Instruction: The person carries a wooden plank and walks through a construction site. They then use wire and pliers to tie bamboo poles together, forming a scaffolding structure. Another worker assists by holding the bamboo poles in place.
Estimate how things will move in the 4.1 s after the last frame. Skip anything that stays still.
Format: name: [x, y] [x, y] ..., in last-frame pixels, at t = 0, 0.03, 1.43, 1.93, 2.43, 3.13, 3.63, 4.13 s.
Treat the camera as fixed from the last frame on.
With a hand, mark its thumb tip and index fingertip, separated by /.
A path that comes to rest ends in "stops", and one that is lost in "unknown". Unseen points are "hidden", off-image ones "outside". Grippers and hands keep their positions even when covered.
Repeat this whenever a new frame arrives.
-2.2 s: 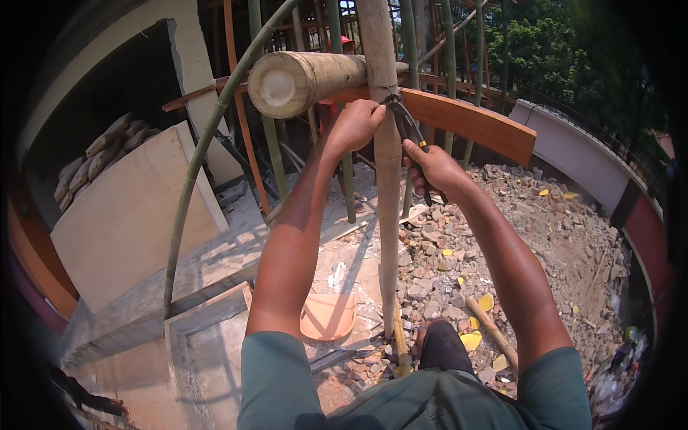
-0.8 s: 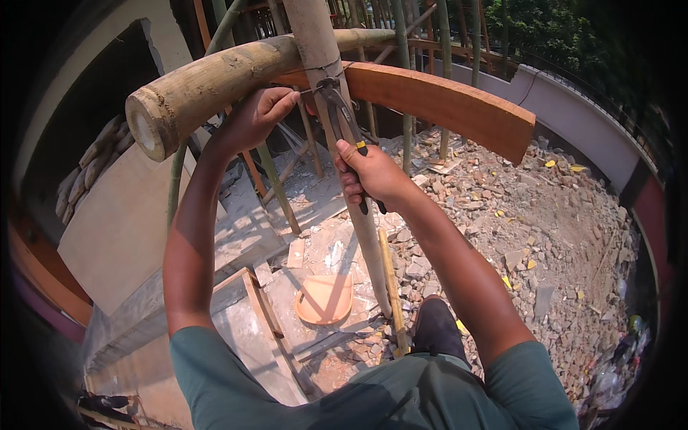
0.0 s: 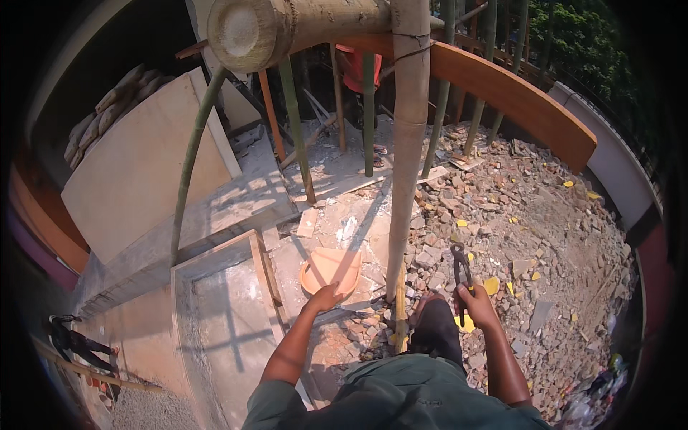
left hand: [345, 290]/[338, 277] [350, 295]/[345, 287] [325, 368]/[326, 372] [349, 358]/[351, 361] [360, 356]/[366, 358] [492, 84]/[487, 85] [505, 52]/[487, 73] [473, 21]/[453, 61]
right hand: [457, 283]/[453, 290] [459, 289]/[455, 294] [370, 428]/[358, 414] [403, 406]/[385, 392] [424, 402]/[397, 386] [576, 87]/[552, 86] [552, 95]/[529, 125] [558, 126]/[540, 113]

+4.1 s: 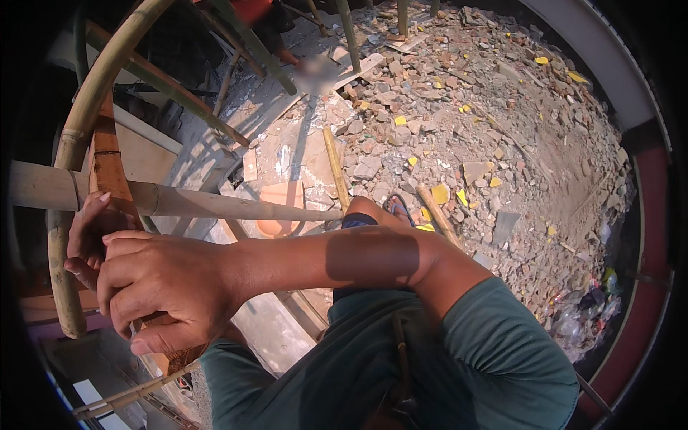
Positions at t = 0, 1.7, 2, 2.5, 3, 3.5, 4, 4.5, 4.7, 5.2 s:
thick green and tan bamboo pole: [102, 75] [102, 75] [102, 75] [102, 75] [102, 75] [102, 75] outside outside outside outside
left hand: [63, 283]/[102, 201] outside unknown
right hand: [148, 335]/[134, 317] outside outside outside [318, 32]/[318, 38] outside outside outside outside outside

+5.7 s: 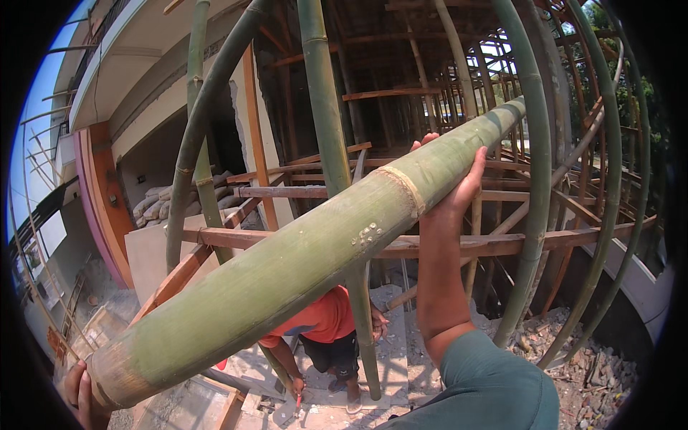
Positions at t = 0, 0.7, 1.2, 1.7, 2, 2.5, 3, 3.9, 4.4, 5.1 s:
thick green and tan bamboo pole: [317, 247] [262, 208] [237, 348] [274, 383] [268, 402] [261, 393] [257, 387] [185, 389] [113, 407] [113, 407]
left hand: outside/[80, 373] [107, 365]/[71, 335] [144, 397]/[136, 379] [166, 415]/[165, 401] [171, 420]/[151, 408] [175, 423]/[148, 398] [182, 427]/[150, 395] [193, 417]/[174, 402] unknown
right hand: [485, 152]/[446, 134] [447, 110]/[409, 98] [340, 226]/[314, 221] [159, 349]/[144, 349] [345, 297]/[317, 304] [368, 299]/[355, 307] [368, 280]/[384, 300] outside unknown

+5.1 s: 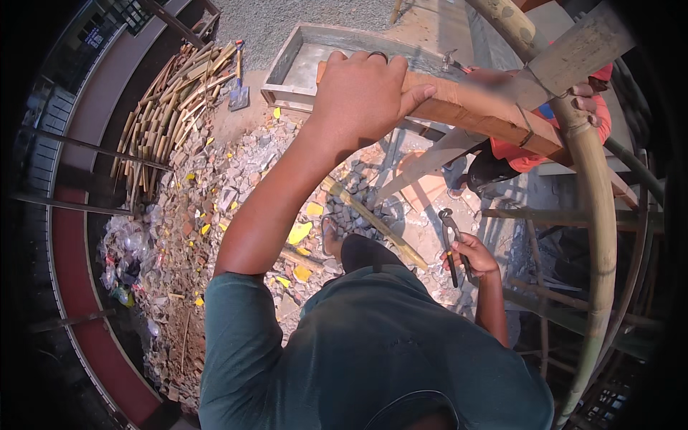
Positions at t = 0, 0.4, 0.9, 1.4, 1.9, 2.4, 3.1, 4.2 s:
black-handled pliers: [451, 239] [415, 225] [382, 212] [372, 181] [387, 166] [373, 180] [355, 198] [469, 85]
thick green and tan bamboo pole: [600, 220] [600, 220] [600, 220] [600, 220] [600, 220] [600, 220] [602, 199] [605, 227]
left hand: [425, 88]/[388, 78] [403, 134]/[424, 94] [398, 179]/[408, 179] [364, 183]/[369, 180] [373, 184]/[377, 178] [352, 124]/[365, 131] outside [536, 23]/[526, 22]
right hand: [454, 242]/[450, 246] [408, 262]/[409, 268] [383, 209]/[384, 218] [353, 187]/[353, 183] [356, 172]/[370, 175] [378, 173]/[402, 173] [335, 204]/[354, 188] [433, 97]/[486, 87]

